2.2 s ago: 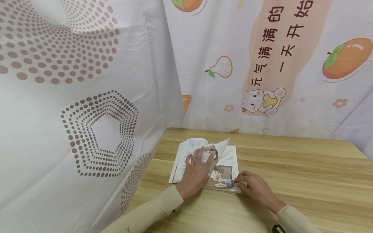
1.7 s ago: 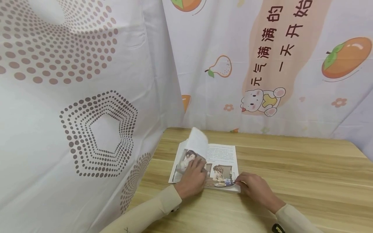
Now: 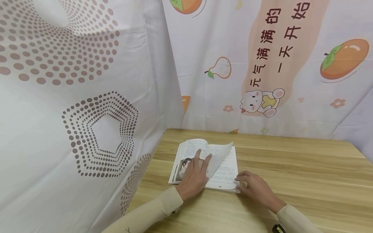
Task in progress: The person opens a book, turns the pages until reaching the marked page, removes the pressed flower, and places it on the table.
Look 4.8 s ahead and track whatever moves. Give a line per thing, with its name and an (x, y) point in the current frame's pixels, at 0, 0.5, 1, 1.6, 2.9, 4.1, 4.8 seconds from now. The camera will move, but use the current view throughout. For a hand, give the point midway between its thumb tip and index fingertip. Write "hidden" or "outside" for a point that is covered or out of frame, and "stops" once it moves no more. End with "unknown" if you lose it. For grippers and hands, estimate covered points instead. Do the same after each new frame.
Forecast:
left hand: (208, 167) (208, 176) (206, 181) (209, 188) (205, 175) (210, 185) (211, 170)

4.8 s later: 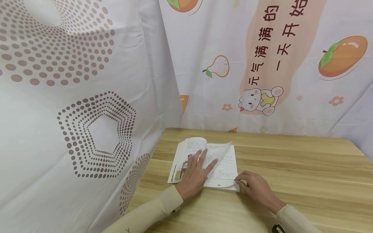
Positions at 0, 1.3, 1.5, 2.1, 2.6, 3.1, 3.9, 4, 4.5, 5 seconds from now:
left hand: (210, 169) (205, 179) (208, 183) (209, 184) (206, 167) (206, 167) (206, 184) (208, 186) (208, 180) (210, 167)

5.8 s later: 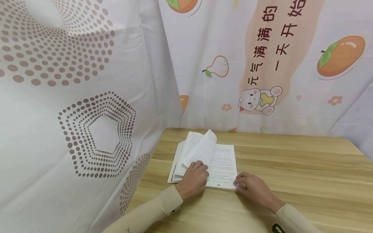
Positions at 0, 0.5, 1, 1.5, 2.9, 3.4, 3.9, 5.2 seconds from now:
left hand: (203, 179) (208, 183) (209, 182) (206, 163) (201, 173) stops
right hand: (236, 189) (237, 187) (237, 183) (235, 188) (231, 183) (222, 175) (219, 170) (220, 168)

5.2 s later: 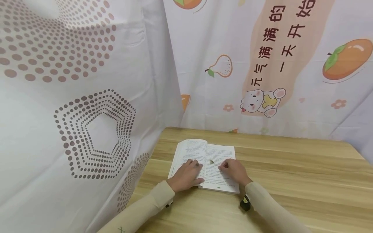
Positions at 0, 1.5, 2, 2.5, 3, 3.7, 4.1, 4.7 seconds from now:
small pressed flower with thin stem: (214, 164) (222, 162) (228, 162) (238, 162) (245, 163) (257, 168) (263, 170) (264, 171)
right hand: (220, 170) (228, 169) (236, 169) (245, 170) (253, 171) (265, 176) (271, 178) (272, 179)

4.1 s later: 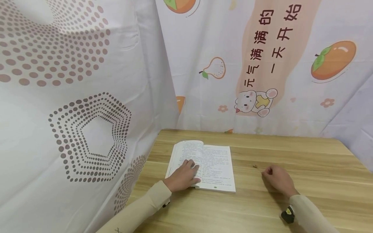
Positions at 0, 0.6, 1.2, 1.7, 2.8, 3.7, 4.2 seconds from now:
illustrated paperback book: (201, 166) (201, 166) (201, 166) (201, 166) (204, 164) (213, 165) (216, 165)
left hand: (198, 175) (198, 175) (198, 181) (194, 178) (190, 173) (202, 163) (214, 177)
right hand: (266, 176) (266, 177) (261, 175) (235, 186) (232, 187) stops

